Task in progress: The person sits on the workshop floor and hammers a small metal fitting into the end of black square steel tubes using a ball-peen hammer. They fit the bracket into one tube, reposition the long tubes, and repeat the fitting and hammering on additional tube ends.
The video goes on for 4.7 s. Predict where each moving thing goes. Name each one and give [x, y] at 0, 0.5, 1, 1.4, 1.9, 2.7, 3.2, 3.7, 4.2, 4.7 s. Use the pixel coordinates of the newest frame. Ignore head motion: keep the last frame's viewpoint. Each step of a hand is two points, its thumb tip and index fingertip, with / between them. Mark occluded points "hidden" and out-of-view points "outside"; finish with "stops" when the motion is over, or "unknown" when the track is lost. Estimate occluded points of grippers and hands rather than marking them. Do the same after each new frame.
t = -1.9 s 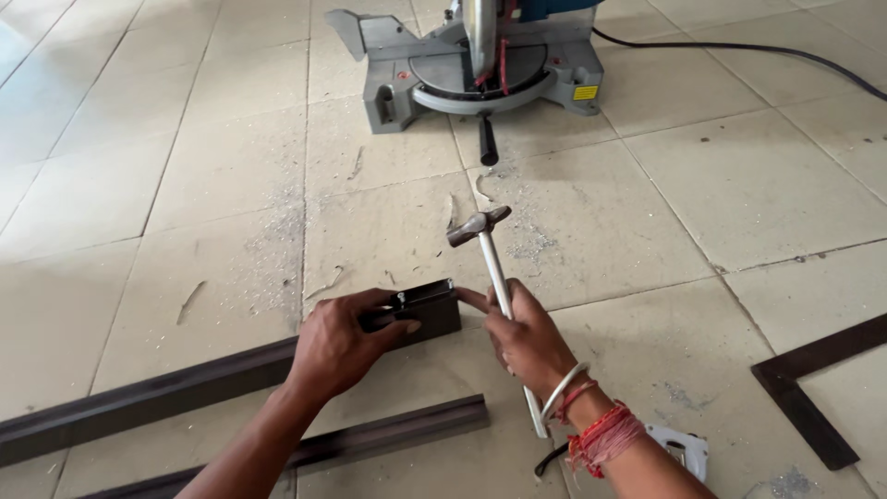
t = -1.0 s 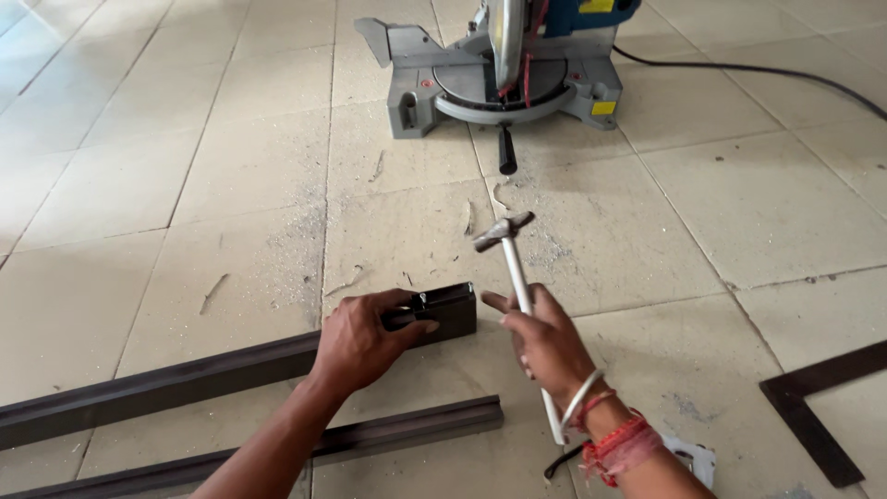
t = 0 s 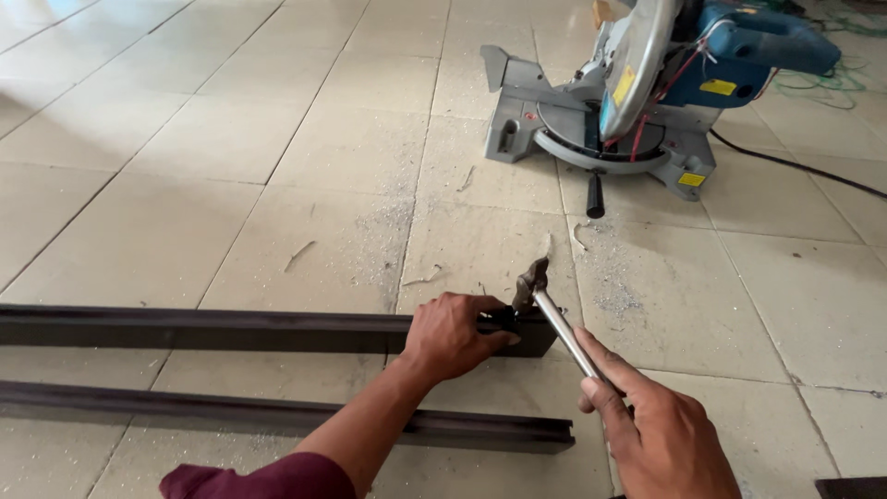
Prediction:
steel-handled hammer: [568, 340] [561, 330] [626, 330] [629, 323] [696, 330] [717, 404] [728, 416] stops
small black metal fitting with screws: [510, 319] [508, 318] [520, 317] [519, 315] [618, 340] [678, 402] stops
long black metal tube: [277, 330] [277, 330] [277, 330] [277, 330] [277, 330] [277, 341] [282, 359] [268, 351] [276, 329] [279, 328]
left hand: [512, 342]/[498, 313] [509, 341]/[497, 314] [509, 339]/[497, 314] [508, 339]/[495, 313] [588, 359]/[580, 330] [465, 358]/[455, 339] [469, 455]/[448, 350] [417, 357]/[393, 348] [442, 303]/[401, 324] [442, 375]/[426, 333]
right hand: [586, 392]/[585, 340] [581, 366]/[582, 304] [644, 390]/[644, 336] [643, 386]/[655, 342] [622, 374]/[659, 351] [686, 413]/[746, 403] [527, 468]/[550, 336] [550, 399]/[561, 335] [554, 400]/[541, 332] [558, 368]/[552, 322]

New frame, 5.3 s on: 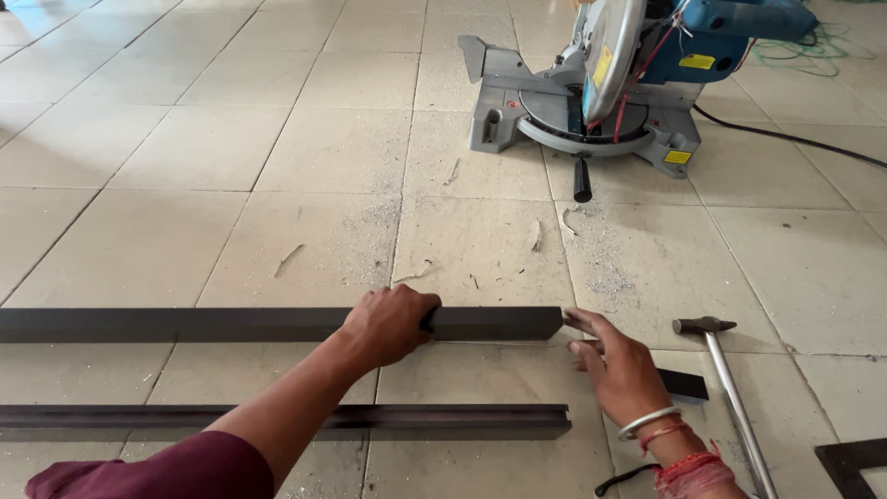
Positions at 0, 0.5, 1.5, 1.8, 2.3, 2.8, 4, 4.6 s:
small black metal fitting with screws: [679, 384] [679, 384] [679, 384] [679, 384] [679, 384] [679, 384] [542, 351] [538, 352]
long black metal tube: [310, 421] [310, 421] [271, 411] [277, 394] [294, 361] [294, 356] [297, 368] [297, 368]
left hand: [429, 337]/[422, 321] [438, 334]/[426, 311] [498, 380]/[497, 338] [462, 461]/[494, 361] [468, 379]/[466, 354] [464, 372]/[470, 342] [484, 403]/[478, 345] [528, 380]/[518, 340]
right hand: [575, 344]/[572, 309] [483, 356]/[511, 287] [548, 419]/[559, 393] [553, 379]/[554, 401] [593, 348]/[581, 359] [477, 407]/[509, 332] [556, 372]/[555, 327] [709, 416]/[757, 397]

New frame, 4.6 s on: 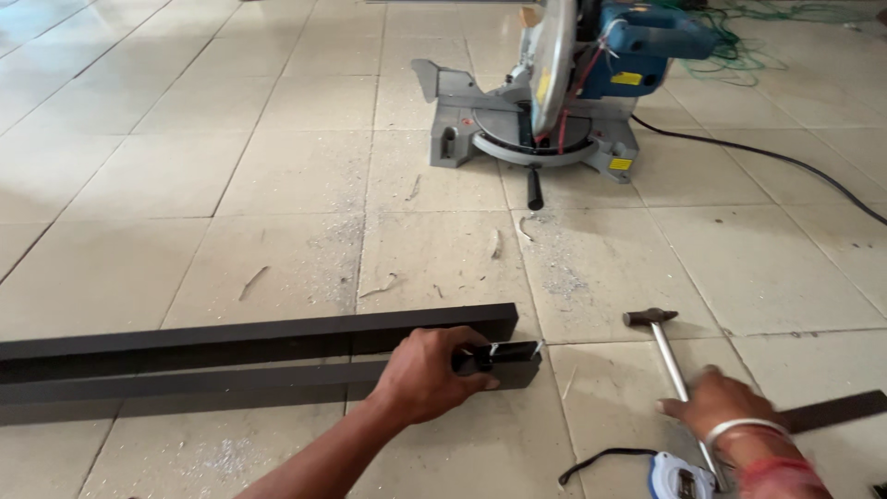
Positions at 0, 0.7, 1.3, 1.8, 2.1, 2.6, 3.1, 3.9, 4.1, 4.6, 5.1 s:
steel-handled hammer: [678, 381] [583, 324] [577, 335] [567, 333] [572, 340] [586, 336] [560, 324] [552, 324] [568, 319] [590, 309] [570, 321]
small black metal fitting with screws: [499, 356] [488, 362] [481, 362] [483, 363] stops
left hand: [492, 385]/[481, 347] [475, 386]/[461, 348] [472, 387]/[451, 351] [474, 388]/[452, 351] [475, 389]/[453, 350] [474, 389]/[452, 352] [476, 388]/[455, 352] stops
right hand: [666, 405]/[707, 383] [575, 354]/[571, 360] [560, 353]/[551, 366] [555, 355]/[549, 374] [553, 357]/[544, 362] [547, 374]/[561, 359] [523, 383]/[554, 355] [521, 386]/[549, 358] [525, 383]/[556, 351] [562, 361]/[577, 344] [547, 373]/[562, 353]

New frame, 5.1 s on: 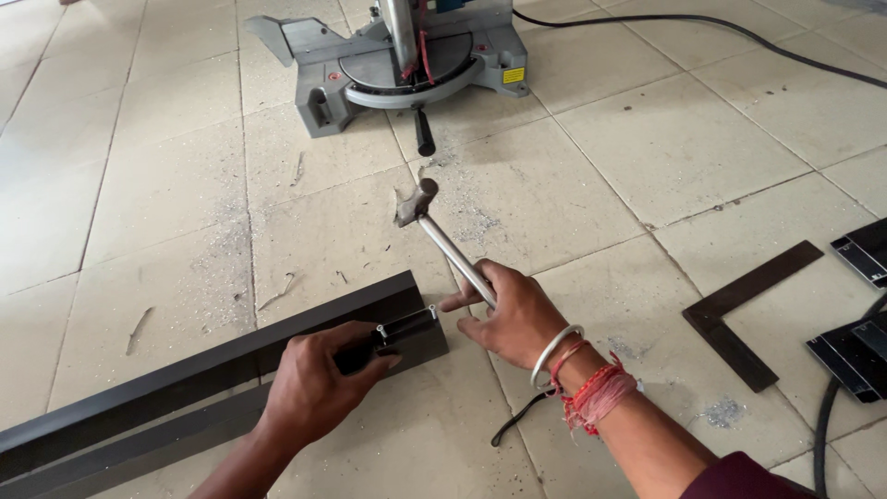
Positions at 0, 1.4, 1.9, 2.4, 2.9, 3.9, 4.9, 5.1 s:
steel-handled hammer: [462, 265] [495, 309] [501, 270] [540, 257] [564, 230] [521, 292] [472, 254] [460, 262]
small black metal fitting with screws: [395, 333] [419, 312] [424, 311] [423, 311] [425, 312] [362, 256] [375, 272] [378, 282]
left hand: [394, 360]/[375, 324] [410, 344]/[400, 312] [412, 344]/[400, 311] [412, 343]/[400, 310] [414, 342]/[400, 311] [357, 286]/[340, 272] [370, 297]/[352, 277] [375, 302]/[363, 283]
right hand: [464, 322]/[473, 297] [529, 348]/[518, 303] [534, 333]/[517, 278] [584, 324]/[578, 268] [578, 289]/[576, 261] [510, 323]/[525, 337] [467, 292]/[466, 280] [464, 303]/[461, 290]

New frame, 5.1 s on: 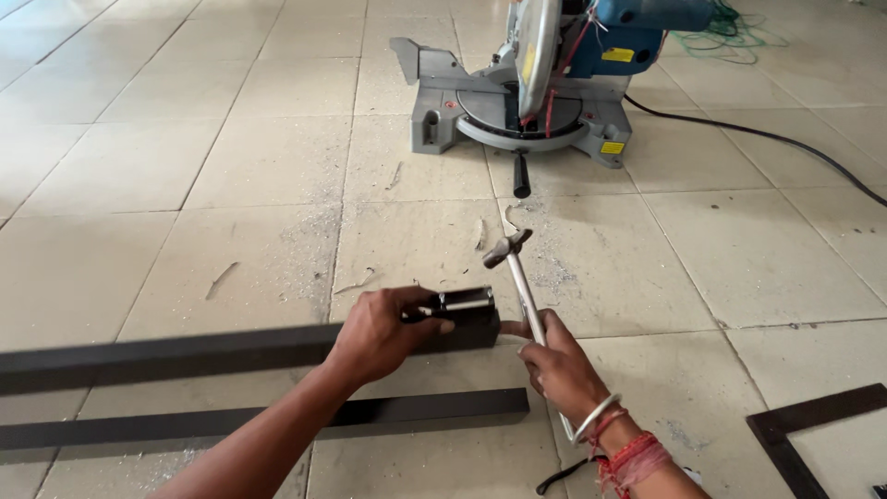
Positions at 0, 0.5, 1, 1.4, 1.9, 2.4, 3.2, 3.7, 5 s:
steel-handled hammer: [529, 308] [556, 295] [532, 300] [533, 309] [529, 296] [510, 292] [527, 312] [527, 317] [528, 307]
small black metal fitting with screws: [456, 305] [464, 324] [458, 325] [454, 326] [448, 328] [447, 327] [445, 328] [445, 327] [436, 324]
left hand: [452, 324]/[439, 302] [453, 344]/[440, 321] [451, 348]/[433, 318] [451, 349]/[428, 320] [449, 349]/[425, 318] [443, 350]/[420, 325] [446, 351]/[424, 317] [443, 348]/[423, 322] [436, 348]/[414, 323]
right hand: [523, 348]/[523, 335] [544, 337]/[551, 326] [528, 348]/[533, 337] [526, 350]/[529, 343] [497, 352]/[530, 322] [485, 346]/[516, 316] [515, 367]/[531, 347] [514, 365]/[526, 346] [513, 354]/[521, 342]

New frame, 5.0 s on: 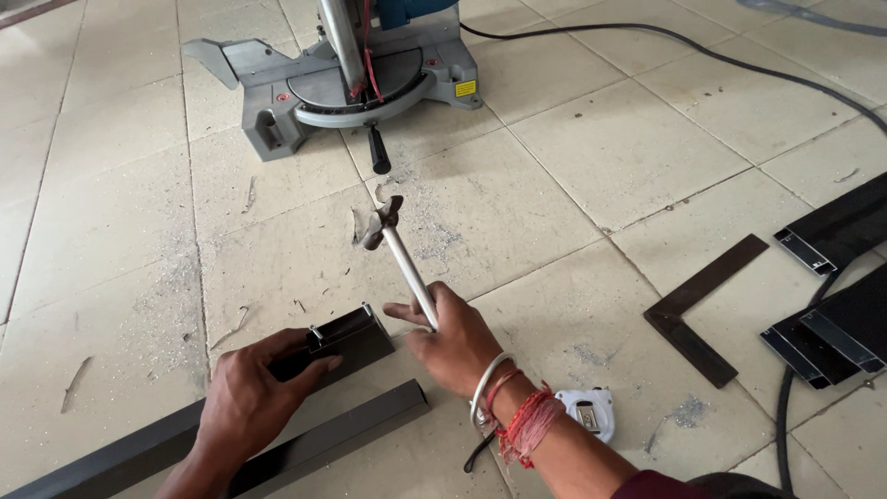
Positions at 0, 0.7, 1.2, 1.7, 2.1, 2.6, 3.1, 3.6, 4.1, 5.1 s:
steel-handled hammer: [414, 281] [395, 278] [394, 277] [451, 233] [435, 287] [423, 298] [414, 291] [469, 288] [528, 237] [565, 207]
small black metal fitting with screws: [333, 333] [333, 335] [336, 334] [359, 318] [372, 305] [367, 309] [368, 308] [369, 308] [352, 277] [511, 273]
left hand: [336, 357]/[311, 340] [335, 360]/[312, 340] [335, 361]/[315, 340] [351, 349]/[334, 326] [362, 336]/[348, 310] [361, 338]/[350, 313] [359, 337]/[347, 311] [361, 339]/[347, 312] [348, 304]/[341, 283] [415, 378]/[296, 335]
right hand: [415, 334]/[419, 318] [384, 347]/[407, 302] [381, 341]/[405, 302] [463, 270]/[444, 251] [477, 336]/[460, 285] [469, 342]/[451, 294] [464, 350]/[444, 289] [511, 320]/[504, 267] [530, 287]/[532, 300] [505, 287]/[546, 269]

